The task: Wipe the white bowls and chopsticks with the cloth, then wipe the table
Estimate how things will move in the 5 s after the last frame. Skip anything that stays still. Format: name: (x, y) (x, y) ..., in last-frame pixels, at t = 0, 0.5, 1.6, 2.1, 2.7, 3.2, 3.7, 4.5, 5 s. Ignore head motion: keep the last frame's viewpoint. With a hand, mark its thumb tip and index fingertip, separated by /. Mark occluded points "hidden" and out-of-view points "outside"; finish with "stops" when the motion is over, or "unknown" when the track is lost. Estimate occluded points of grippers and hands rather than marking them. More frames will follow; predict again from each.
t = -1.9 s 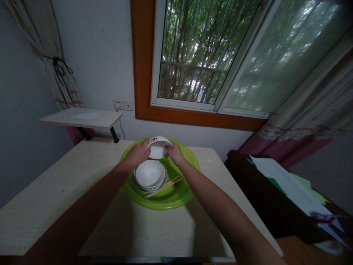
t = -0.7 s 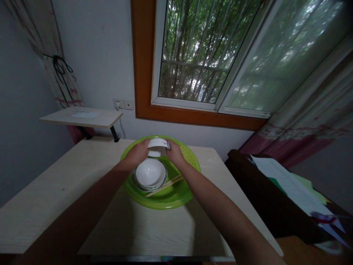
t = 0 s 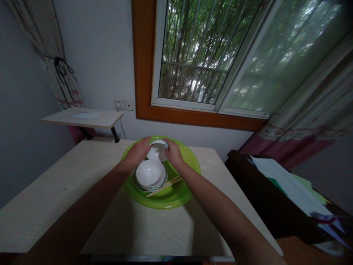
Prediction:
left hand: (151, 146)/(152, 138) (150, 151)/(152, 146) (149, 151)/(152, 141) stops

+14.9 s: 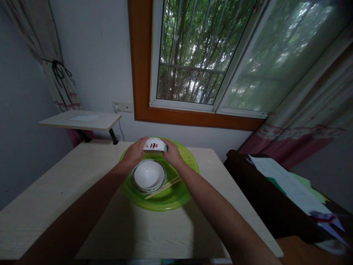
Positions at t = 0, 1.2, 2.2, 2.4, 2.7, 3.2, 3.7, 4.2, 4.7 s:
left hand: (141, 150)/(149, 138) (146, 148)/(150, 140) stops
right hand: (164, 151)/(158, 140) (163, 150)/(161, 149) (164, 149)/(161, 146) (164, 149)/(161, 147) (164, 151)/(160, 148) (165, 148)/(161, 144) stops

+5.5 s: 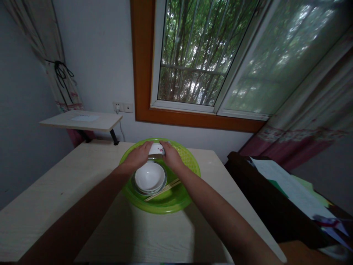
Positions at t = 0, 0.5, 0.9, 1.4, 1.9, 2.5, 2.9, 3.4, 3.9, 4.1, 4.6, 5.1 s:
small gray-blue cloth: (164, 152) (168, 151) (169, 150) (167, 151) (167, 152) (166, 153) (168, 150) (168, 151) (167, 151) (167, 153) (170, 149) (167, 152)
right hand: (164, 154)/(158, 142) (164, 152)/(158, 144) (162, 152)/(157, 146) (164, 153)/(159, 144) (165, 152)/(161, 149) (166, 153)/(159, 147) (166, 151)/(161, 148) (166, 153)/(159, 147) (165, 152)/(160, 148) (165, 155)/(159, 148) (166, 150)/(162, 146) (165, 155)/(158, 149)

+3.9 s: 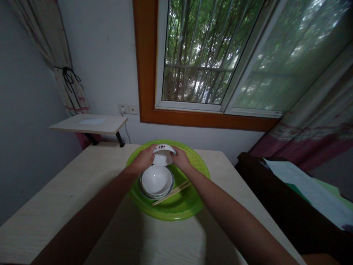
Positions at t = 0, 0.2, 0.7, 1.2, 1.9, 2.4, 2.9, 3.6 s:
white bowl with red pattern: (163, 155) (164, 155) (165, 155) (163, 155) (164, 154) (164, 154) (163, 154) (154, 147)
left hand: (153, 154)/(157, 147) (152, 156)/(158, 147) (156, 154)/(159, 145) (151, 156)/(158, 146) (157, 154)/(158, 147) (152, 155)/(157, 146) (154, 151)/(158, 145) (150, 144)/(149, 141)
right hand: (172, 154)/(166, 149) (171, 157)/(164, 150) (173, 152)/(167, 148) (171, 157)/(164, 150) (173, 151)/(168, 147) (172, 155)/(165, 147) (172, 152)/(166, 147) (172, 151)/(172, 154)

